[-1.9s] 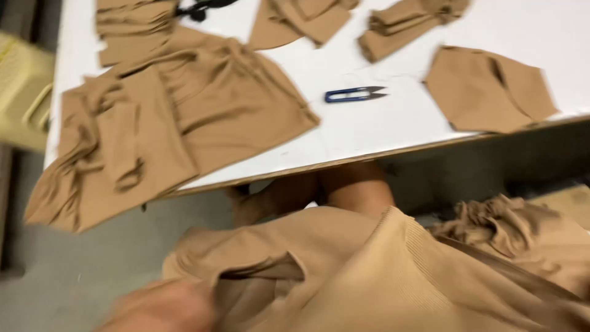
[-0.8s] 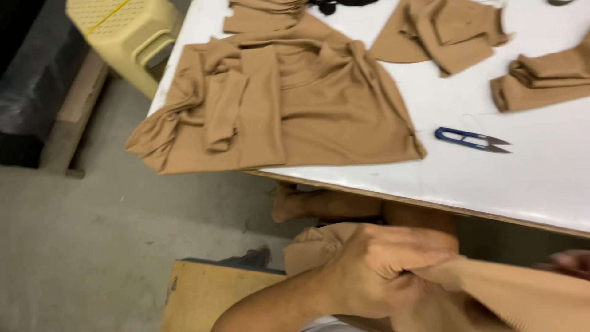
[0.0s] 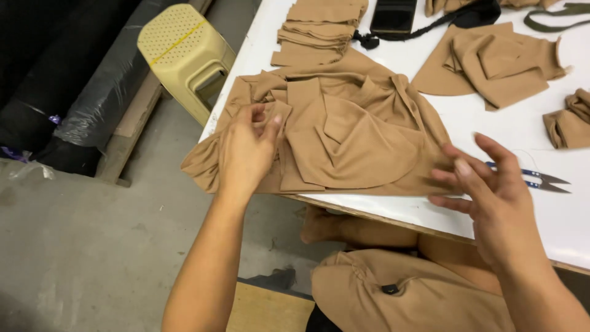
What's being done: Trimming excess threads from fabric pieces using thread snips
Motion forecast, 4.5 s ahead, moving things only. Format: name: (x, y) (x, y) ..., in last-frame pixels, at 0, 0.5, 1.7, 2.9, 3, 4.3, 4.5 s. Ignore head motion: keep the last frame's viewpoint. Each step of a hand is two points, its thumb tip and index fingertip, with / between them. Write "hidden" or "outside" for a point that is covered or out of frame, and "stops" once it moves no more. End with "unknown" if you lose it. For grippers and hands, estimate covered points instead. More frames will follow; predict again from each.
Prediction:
blue thread snips: (533, 178) (533, 178) (533, 178) (533, 178) (533, 178) (533, 178) (494, 202)
curved tan fabric panel: (358, 148) (365, 144) (389, 143) (365, 146) stops
tan ribbed garment with tag: (406, 295) (406, 295) (406, 295) (421, 311) (431, 316) outside (463, 319)
left hand: (281, 116)/(268, 107) (339, 114)/(330, 115) (402, 117)/(396, 115) (346, 264)/(340, 256) (333, 253)/(330, 252) (558, 254)/(564, 250) unknown
right hand: (460, 165)/(475, 137) (449, 269)/(441, 262) (440, 151)/(442, 140) (519, 318)/(520, 315) (549, 320)/(543, 318) outside (521, 330)/(530, 317)

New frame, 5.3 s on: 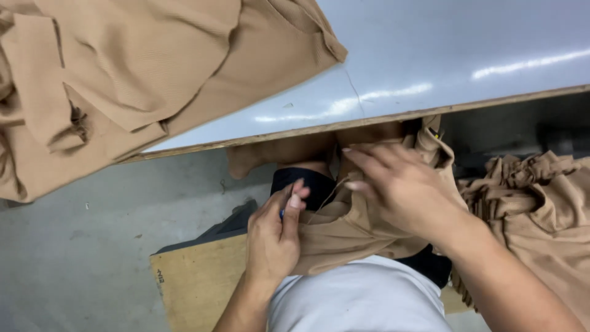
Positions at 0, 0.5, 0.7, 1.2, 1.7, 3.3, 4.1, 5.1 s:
blue thread snips: (285, 208) (316, 197) (302, 189) (324, 187) (323, 189) (317, 206) (336, 167) (307, 177)
tan ribbed garment with tag: (369, 221) (369, 215) (363, 219) (369, 211) (358, 215) (370, 243) (385, 202) (376, 211)
left hand: (294, 198)/(304, 185) (325, 202)/(324, 174) (306, 193)/(309, 170) (324, 194)/(325, 178) (322, 199)/(322, 180) (335, 219)/(344, 204) (340, 175)/(336, 153) (325, 170)/(326, 168)
right hand: (355, 189)/(350, 159) (334, 153)/(323, 140) (339, 185)/(328, 167) (332, 157)/(321, 148) (310, 153)/(307, 159) unknown

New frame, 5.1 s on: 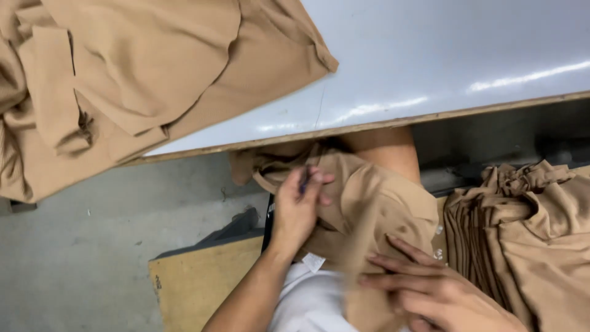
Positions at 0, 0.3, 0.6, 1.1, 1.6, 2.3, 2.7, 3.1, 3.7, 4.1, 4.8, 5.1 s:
blue thread snips: (303, 181) (286, 194) (352, 172) (302, 200) (285, 208) (313, 189) (321, 180) (383, 196) (383, 196) (382, 196) (383, 199) (386, 203)
tan ribbed garment with tag: (369, 212) (359, 223) (373, 221) (359, 211) (342, 207) (364, 205) (383, 208) (348, 186) (345, 185) (343, 184) (340, 184) (336, 181)
left hand: (321, 173)/(322, 171) (301, 184)/(302, 180) (357, 178)/(354, 164) (317, 194)/(315, 188) (299, 193)/(302, 183) (328, 186)/(320, 161) (348, 181)/(324, 147) (388, 210)/(375, 172) (387, 210)/(374, 174) (387, 210)/(374, 174) (390, 210)/(373, 175) (395, 214)/(378, 179)
right hand: (410, 322)/(407, 312) (410, 259)/(399, 249) (378, 273)/(391, 263) (408, 221)/(400, 209) (375, 226)/(373, 214) (392, 194)/(386, 183) (399, 186)/(392, 174) (406, 190)/(392, 181) (406, 191)/(392, 181) (405, 192)/(392, 185) (401, 200)/(388, 191) (399, 204)/(389, 198)

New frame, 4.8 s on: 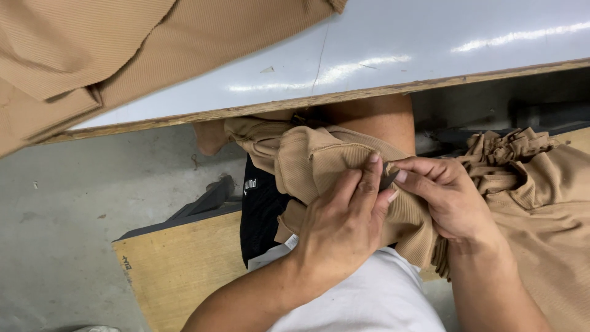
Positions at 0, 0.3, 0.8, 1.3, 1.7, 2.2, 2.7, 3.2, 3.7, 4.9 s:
blue thread snips: (386, 181) (394, 188) (393, 197) (391, 213) (385, 206) (292, 175) (369, 177) (332, 190) (283, 221) (264, 201)
tan ribbed garment with tag: (334, 161) (331, 160) (328, 160) (332, 161) (332, 164) (353, 191) (372, 202) (353, 159) (341, 206) (357, 180)
left hand: (393, 193)/(377, 153) (402, 200)/(387, 161) (401, 205)/(392, 166) (395, 222)/(389, 185) (386, 220)/(378, 177) (310, 187)/(296, 151) (371, 185)/(370, 175) (355, 178)/(353, 188) (288, 185)/(303, 199) (283, 169)/(297, 183)
right hand: (399, 178)/(384, 167) (399, 184)/(388, 177) (393, 193)/(393, 183) (388, 190)/(390, 182) (392, 196)/(391, 189) (400, 176)/(402, 176) (393, 185)/(397, 182) (352, 181)/(347, 175) (335, 191)/(346, 180) (364, 198)/(360, 191)

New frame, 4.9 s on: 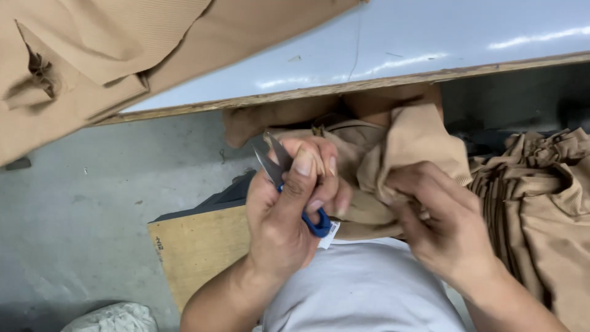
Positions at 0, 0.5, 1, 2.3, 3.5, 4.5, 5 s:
blue thread snips: (290, 187) (260, 182) (346, 266) (290, 195) (250, 230) (294, 259) (298, 212)
tan ribbed garment with tag: (383, 175) (390, 186) (389, 189) (394, 190) (373, 167) (383, 185) (392, 173)
left hand: (310, 157)/(323, 172) (300, 166)/(308, 179) (319, 252)/(348, 238) (332, 178)/(349, 195) (297, 204)/(312, 208) (276, 218)/(300, 209) (332, 194)/(333, 156)
right hand: (389, 194)/(385, 186) (429, 243)/(417, 223) (440, 265)/(421, 245) (422, 258)/(426, 245) (358, 227)/(366, 193) (487, 228)/(482, 224) (481, 223)/(470, 214)

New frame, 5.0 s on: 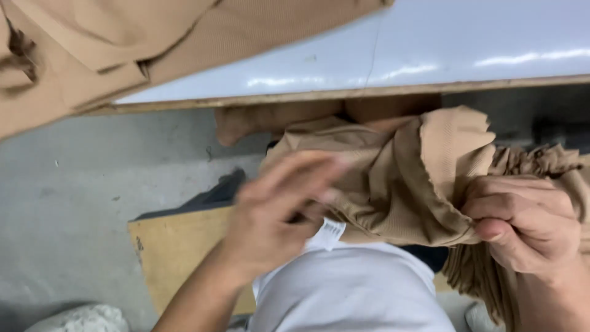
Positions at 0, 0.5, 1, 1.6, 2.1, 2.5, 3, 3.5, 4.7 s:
blue thread snips: (300, 218) (306, 257) (350, 300) (324, 245) (359, 217) (360, 224) (342, 202) (338, 185) (295, 208)
tan ribbed garment with tag: (392, 180) (385, 192) (379, 197) (380, 202) (366, 178) (367, 175) (369, 188) (375, 173) (369, 186)
left hand: (332, 199)/(340, 162) (310, 279)/(345, 234) (338, 270)/(375, 267) (345, 238)/(352, 226) (346, 222)/(370, 207) (347, 194)/(339, 213) (349, 209)/(373, 162) (362, 185)/(364, 181) (311, 193)/(314, 210)
right hand: (480, 233)/(466, 224) (463, 256)/(502, 251) (452, 203)/(467, 157) (440, 319)/(420, 266) (381, 222)/(382, 207) (394, 215)/(397, 216) (387, 205)/(383, 207) (392, 206)/(384, 207) (392, 220)/(395, 225)

